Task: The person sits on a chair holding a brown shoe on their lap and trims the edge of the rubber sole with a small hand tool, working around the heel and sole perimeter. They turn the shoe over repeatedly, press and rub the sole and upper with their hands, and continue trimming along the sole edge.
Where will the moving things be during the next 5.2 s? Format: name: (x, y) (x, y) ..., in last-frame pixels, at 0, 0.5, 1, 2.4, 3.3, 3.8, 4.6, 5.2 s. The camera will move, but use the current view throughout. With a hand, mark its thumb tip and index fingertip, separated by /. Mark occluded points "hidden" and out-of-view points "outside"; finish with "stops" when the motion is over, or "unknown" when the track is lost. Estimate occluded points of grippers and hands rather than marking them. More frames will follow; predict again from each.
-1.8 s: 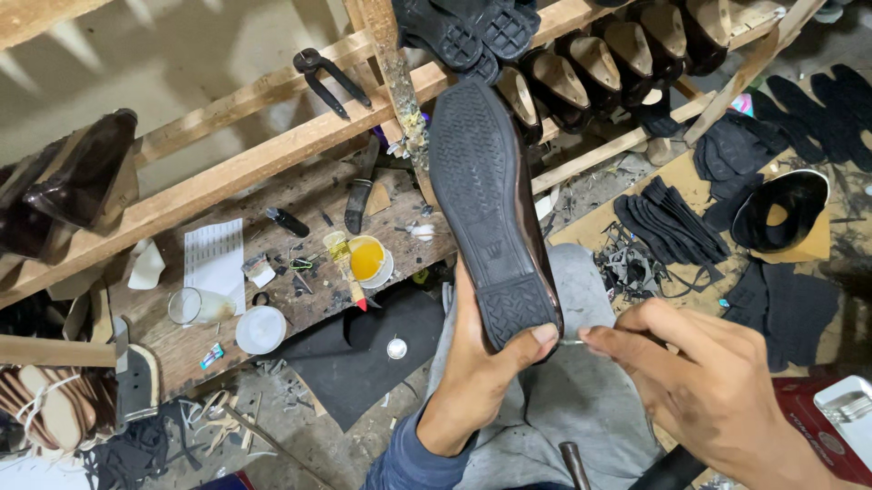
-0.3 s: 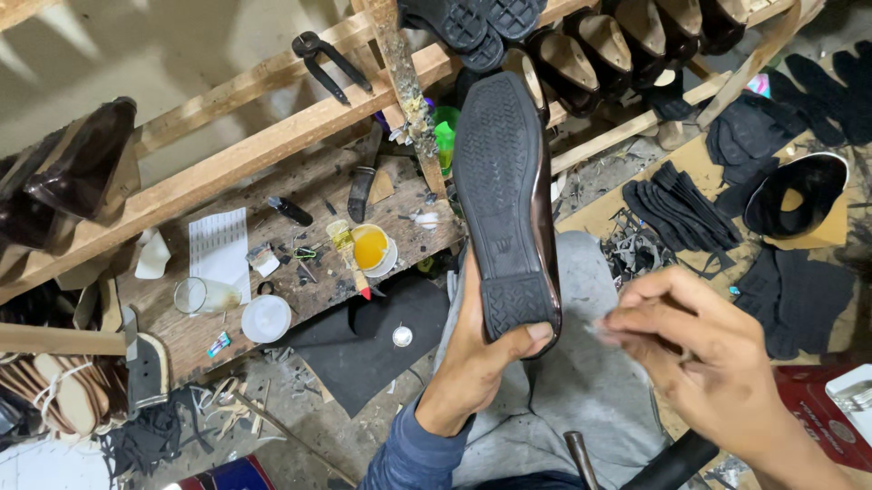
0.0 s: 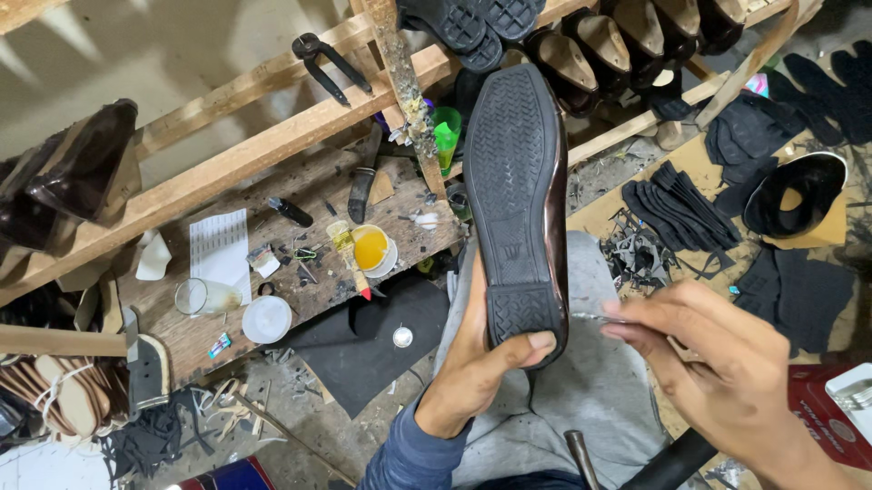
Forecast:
brown shoe with black rubber sole: (519, 215) (531, 214) (537, 217) (436, 232) (441, 249) (444, 311) (448, 307) (471, 293)
small thin hand tool: (590, 317) (579, 331) (578, 325) (553, 311) (587, 296) (503, 234) hidden hidden
left hand: (540, 343)/(501, 227) (540, 343)/(501, 229) (538, 331)/(501, 228) (542, 334)/(484, 242) (515, 308)/(475, 248) (480, 361)/(449, 319) (496, 361)/(462, 307) (438, 304)/(449, 272)
right hand: (622, 331)/(615, 300) (638, 351)/(600, 318) (617, 343)/(608, 318) (594, 327)/(585, 309) (601, 315)/(593, 297) (514, 247)/(499, 230) (508, 296)/(494, 257) (524, 358)/(572, 251)

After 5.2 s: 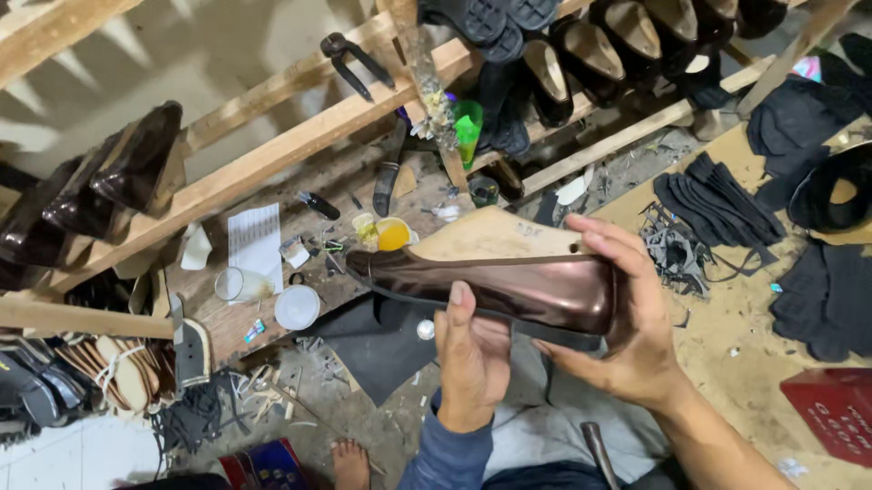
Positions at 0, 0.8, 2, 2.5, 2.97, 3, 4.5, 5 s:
brown shoe with black rubber sole: (490, 279) (502, 264) (519, 266) (530, 286) (544, 281) (544, 279) (532, 292) (522, 286)
left hand: (459, 291)/(471, 261) (400, 284)/(385, 247) (443, 250)/(430, 225) (483, 253)/(481, 215) (486, 232)/(484, 181) (484, 231)/(483, 180) (477, 227)/(530, 226) (477, 233)/(532, 233)
right hand: (542, 342)/(590, 236) (571, 325)/(590, 230) (625, 297)/(610, 252) (615, 315)/(582, 294) (606, 320)/(536, 356) (607, 319)/(535, 359) (668, 313)/(525, 343) (562, 400)/(542, 331)

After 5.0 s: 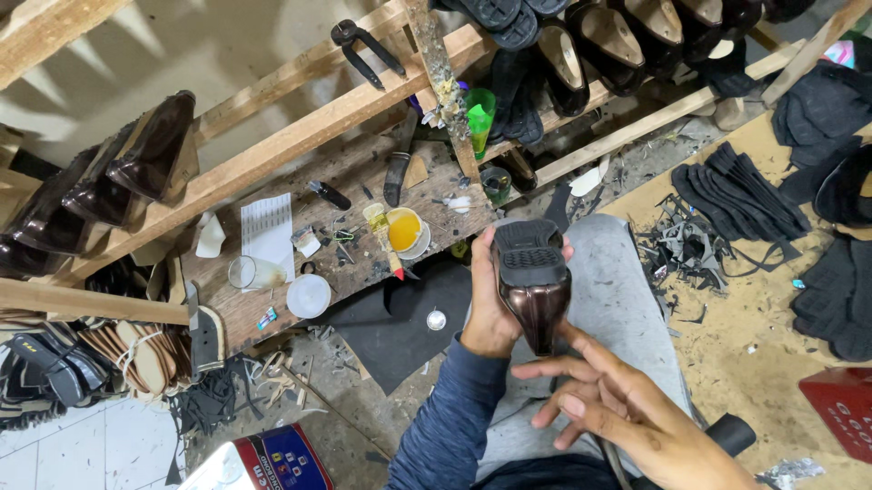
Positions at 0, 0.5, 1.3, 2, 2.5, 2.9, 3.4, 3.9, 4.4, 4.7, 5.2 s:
brown shoe with black rubber sole: (533, 279) (545, 263) (625, 329) (573, 367) (550, 274) (535, 289) (550, 306) (573, 286) (581, 283) (548, 318) (545, 325)
left hand: (488, 224)/(544, 225) (457, 251)/(468, 229) (542, 387)/(559, 321) (568, 352)/(554, 303) (550, 335)/(486, 221) (529, 345)/(455, 258) (492, 296)/(526, 268) (502, 280)/(472, 233) (508, 280)/(483, 228) (424, 260)/(475, 229) (416, 252)/(472, 255)
right hand: (571, 395)/(553, 325) (616, 349)/(638, 257) (689, 280)/(662, 234) (563, 342)/(555, 304) (553, 343)/(572, 211) (539, 355)/(582, 234) (565, 392)/(603, 288) (668, 328)/(623, 298) (662, 335)/(626, 284) (575, 391)/(586, 363) (578, 373)/(578, 371)

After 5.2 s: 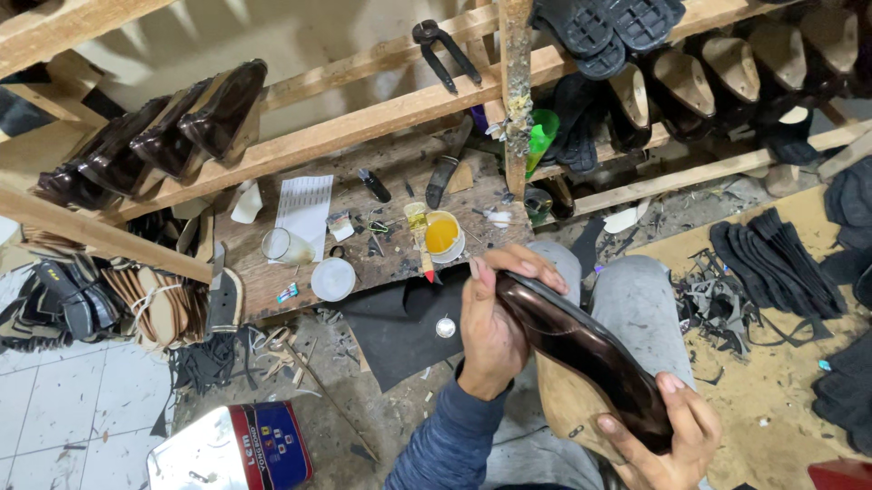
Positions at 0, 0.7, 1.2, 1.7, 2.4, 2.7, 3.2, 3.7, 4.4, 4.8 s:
brown shoe with black rubber sole: (583, 361) (603, 369) (573, 309) (577, 341) (569, 351) (567, 353) (547, 309) (550, 317) (570, 321) (576, 313)
left hand: (473, 263)/(527, 277) (551, 313)/(568, 277) (617, 370)/(552, 217) (613, 401)/(564, 235) (603, 419)/(572, 247) (597, 415)/(574, 252) (596, 342)/(521, 232) (577, 302)/(507, 222) (455, 244)/(489, 214) (509, 274)/(500, 242)
right hand: (600, 415)/(604, 413) (597, 426)/(623, 420) (676, 377)/(701, 334) (632, 339)/(629, 319) (613, 345)/(609, 336) (610, 343)/(606, 333) (578, 378)/(604, 302) (549, 409)/(633, 322) (585, 391)/(728, 373) (610, 392)/(654, 302)

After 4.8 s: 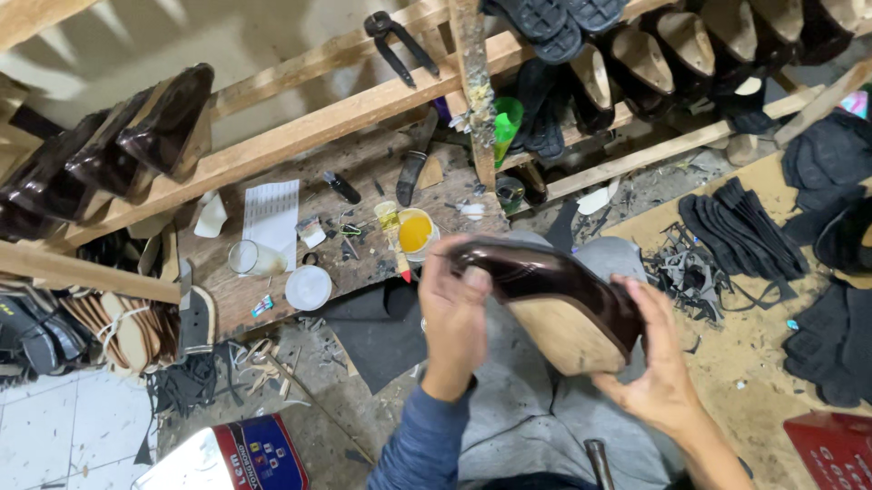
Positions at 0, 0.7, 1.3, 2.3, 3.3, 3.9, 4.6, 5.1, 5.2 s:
brown shoe with black rubber sole: (552, 299) (589, 331) (567, 324) (577, 333) (581, 327) stops
left hand: (482, 267)/(470, 235) (597, 369)/(584, 322) (585, 338)/(572, 290) (560, 364)/(552, 305) (543, 341)/(543, 271) (543, 309)/(541, 278) (556, 328)/(549, 276) (532, 317)/(528, 291) (510, 293)/(513, 272)
right hand: (592, 374)/(626, 282) (565, 362)/(614, 282) (572, 358)/(584, 298) (616, 367)/(646, 280) (623, 367)/(658, 280) (610, 383)/(636, 288) (618, 381)/(649, 287) stops

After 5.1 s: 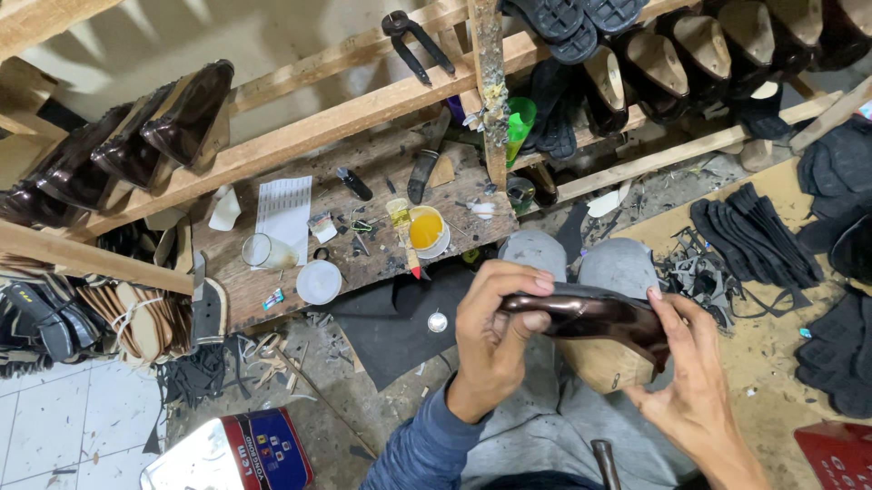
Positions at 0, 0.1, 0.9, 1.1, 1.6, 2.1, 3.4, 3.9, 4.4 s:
brown shoe with black rubber sole: (589, 327) (590, 322) (635, 310) (679, 286) (635, 231) (558, 182) (563, 175) stops
brown shoe on last without sole: (189, 114) (189, 114) (189, 114) (189, 114) (189, 114) (189, 114) (187, 99) (497, 218) (593, 287)
left hand: (545, 313)/(541, 288) (523, 290)/(526, 269) (541, 293)/(534, 259) (538, 340)/(526, 290) (543, 330)/(529, 290) (529, 302)/(524, 291) (151, 63)/(84, 78) (419, 248)/(400, 186) (525, 312)/(518, 267)
right hand: (625, 382)/(655, 288) (628, 379)/(658, 293) (680, 344)/(657, 313) (719, 323)/(687, 300) (661, 225)/(648, 230) (557, 154)/(573, 135) (616, 310)/(615, 294) (667, 305)/(644, 266) (649, 303)/(685, 255)

